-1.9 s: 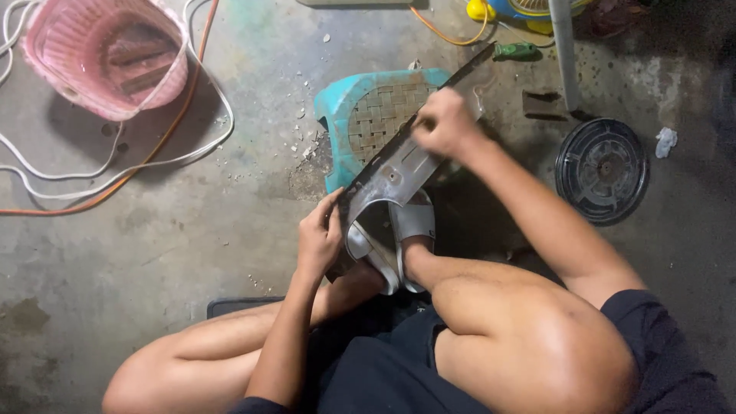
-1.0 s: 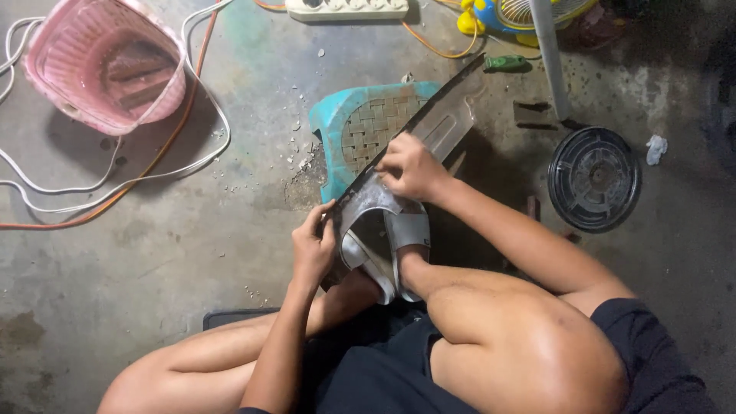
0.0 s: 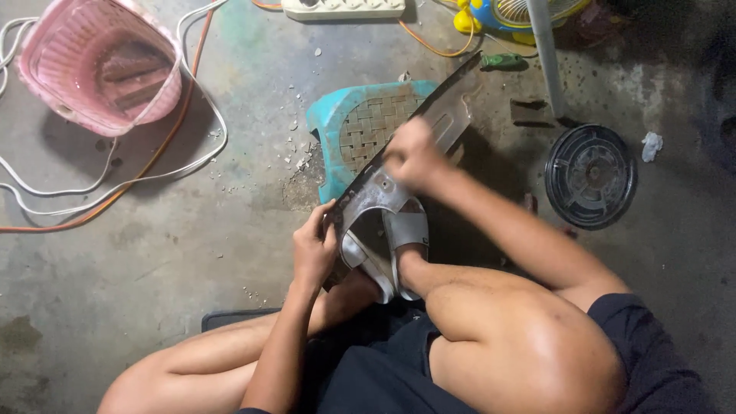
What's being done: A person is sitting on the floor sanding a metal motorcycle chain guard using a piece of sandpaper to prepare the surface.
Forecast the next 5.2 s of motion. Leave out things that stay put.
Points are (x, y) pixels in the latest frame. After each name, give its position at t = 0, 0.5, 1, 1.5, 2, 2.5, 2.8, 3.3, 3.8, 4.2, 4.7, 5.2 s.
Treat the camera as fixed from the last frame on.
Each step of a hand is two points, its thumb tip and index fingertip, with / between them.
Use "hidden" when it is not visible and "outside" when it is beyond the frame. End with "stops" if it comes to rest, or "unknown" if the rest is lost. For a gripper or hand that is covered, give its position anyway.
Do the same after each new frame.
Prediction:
metal chain guard: (393, 175) (394, 177) (394, 176) (394, 175) (393, 174) (389, 175) (390, 173) (389, 171) (395, 170) (394, 170) (396, 169) (378, 153)
folded brown sandpaper: (390, 160) (372, 185) (408, 136) (408, 135) (369, 187) (399, 145) (364, 177) (432, 111) (406, 132) (384, 157) (412, 104) (426, 75)
left hand: (327, 226)/(335, 204) (326, 227)/(333, 206) (327, 226)/(334, 203) (326, 224)/(334, 204) (321, 225)/(331, 203) (320, 221)/(327, 205) (319, 217)/(326, 202) (323, 219)/(328, 203) (329, 219)/(333, 205) (329, 219)/(336, 208) (327, 222)/(333, 210) (335, 229)/(346, 214)
right hand: (388, 156)/(387, 160) (371, 188)/(370, 190) (406, 138)/(402, 139) (405, 135)/(405, 137) (368, 190)/(367, 192) (393, 146)/(395, 149) (361, 176)/(361, 180) (426, 114)/(424, 110) (409, 132)/(401, 129) (387, 161)/(380, 161) (423, 114)/(416, 107) (435, 82)/(427, 65)

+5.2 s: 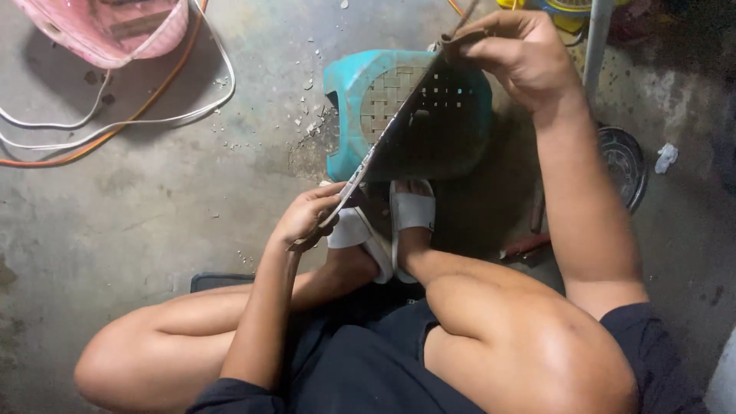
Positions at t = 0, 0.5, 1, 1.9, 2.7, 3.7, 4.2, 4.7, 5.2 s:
metal chain guard: (394, 124) (395, 123) (399, 128) (379, 150) stops
folded brown sandpaper: (462, 43) (470, 55) (474, 64) (391, 152) (388, 139) (425, 103) (416, 114) (427, 98) (390, 138)
left hand: (337, 200)/(350, 187) (329, 196)/(336, 180) (327, 194)/(336, 181) (290, 198)/(307, 169) (326, 198)/(322, 162) stops
right hand: (471, 52)/(465, 31) (484, 63)/(480, 39) (486, 67)/(482, 46) (393, 159)/(389, 153) (384, 141)/(385, 139) (418, 103)/(416, 106) (411, 116)/(413, 115) (422, 100)/(424, 95) (378, 145)/(383, 142)

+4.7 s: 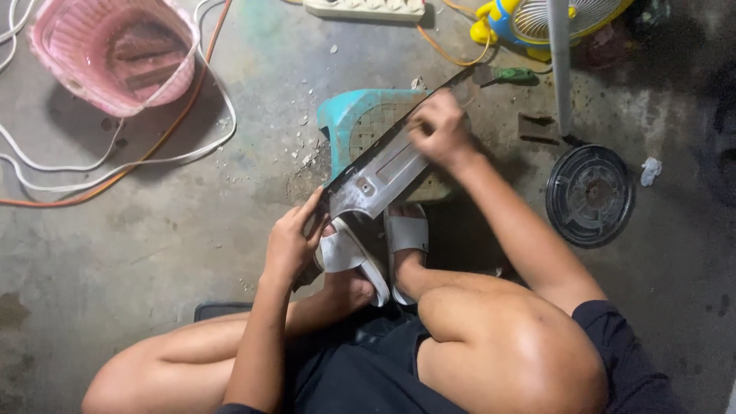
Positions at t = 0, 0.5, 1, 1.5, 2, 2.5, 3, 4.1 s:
folded brown sandpaper: (417, 125) (385, 163) (414, 124) (380, 166) (413, 126) (383, 161) (394, 144) (400, 135)
right hand: (413, 127)/(415, 123) (374, 170)/(378, 167) (405, 127)/(412, 126) (374, 174)/(381, 169) (404, 129)/(412, 126) (375, 159)/(379, 163) (388, 143)/(393, 148) (396, 135)/(396, 139)

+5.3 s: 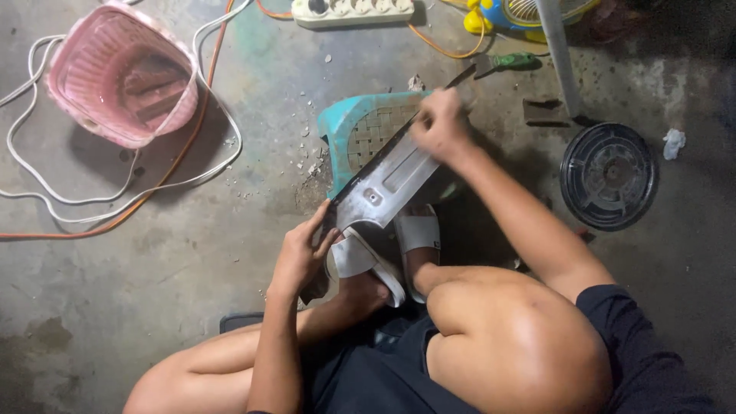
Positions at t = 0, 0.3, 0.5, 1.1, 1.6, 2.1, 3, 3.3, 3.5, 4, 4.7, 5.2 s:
folded brown sandpaper: (422, 120) (424, 116) (389, 163) (433, 105) (391, 160) (413, 136) (438, 112) (402, 140) (400, 143) (397, 146) (390, 159) (428, 112)
right hand: (421, 123)/(425, 124) (419, 120)/(426, 120) (385, 167)/(390, 165) (430, 108)/(436, 109) (389, 161)/(390, 163) (407, 138)/(412, 140) (432, 117)/(437, 115) (402, 141)/(405, 140) (394, 146)/(398, 146) (390, 148)/(395, 149) (383, 164)/(387, 162) (421, 112)/(426, 115)

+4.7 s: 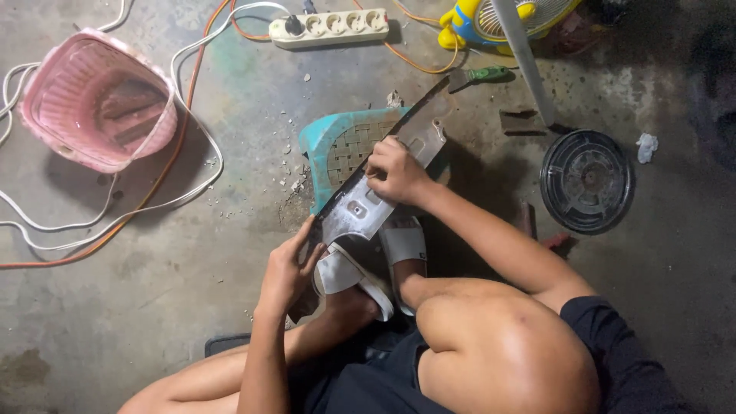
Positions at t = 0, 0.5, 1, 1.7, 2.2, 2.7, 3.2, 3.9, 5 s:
folded brown sandpaper: (375, 174) (411, 126) (401, 138) (413, 121) (383, 162) (382, 165) (414, 120) (399, 128) (417, 110)
right hand: (368, 178)/(373, 177) (405, 127)/(410, 130) (398, 139)/(401, 140) (408, 121)/(412, 124) (375, 164)/(378, 164) (375, 167)/(378, 167) (406, 125)/(413, 123) (394, 135)/(395, 132) (412, 116)/(411, 111)

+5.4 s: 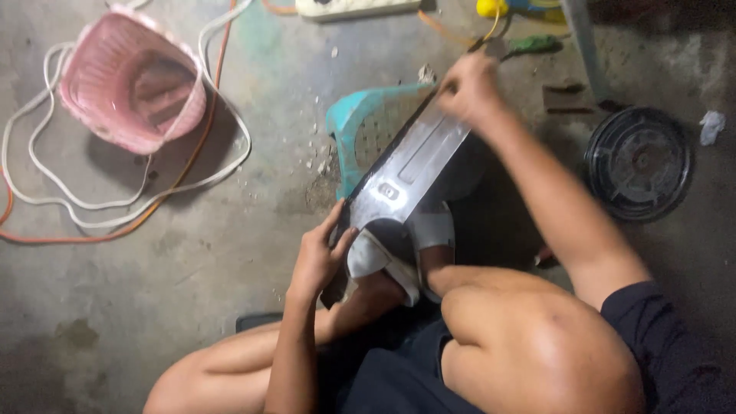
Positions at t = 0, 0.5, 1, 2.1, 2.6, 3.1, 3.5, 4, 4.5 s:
metal chain guard: (399, 175) (403, 171) (393, 177) (365, 196) (361, 194) (307, 211) (280, 203) (273, 195) (259, 148)
folded brown sandpaper: (447, 89) (504, 46) (494, 50) (407, 165) (401, 162) (428, 171) (397, 172) (393, 177) (389, 195)
left hand: (354, 235)/(342, 203) (348, 236)/(347, 212) (342, 239)/(341, 214) (388, 255)/(387, 221) (349, 226)/(357, 238) (290, 229)/(296, 246) (271, 219)/(282, 227) (315, 194)/(323, 207) (302, 165)/(271, 146)
right hand: (443, 96)/(442, 85) (496, 48)/(500, 39) (495, 62)/(491, 46) (413, 169)/(403, 165) (409, 168)/(401, 166) (431, 170)/(426, 171) (400, 175)/(396, 172) (397, 177)/(392, 173) (388, 198)/(385, 197)

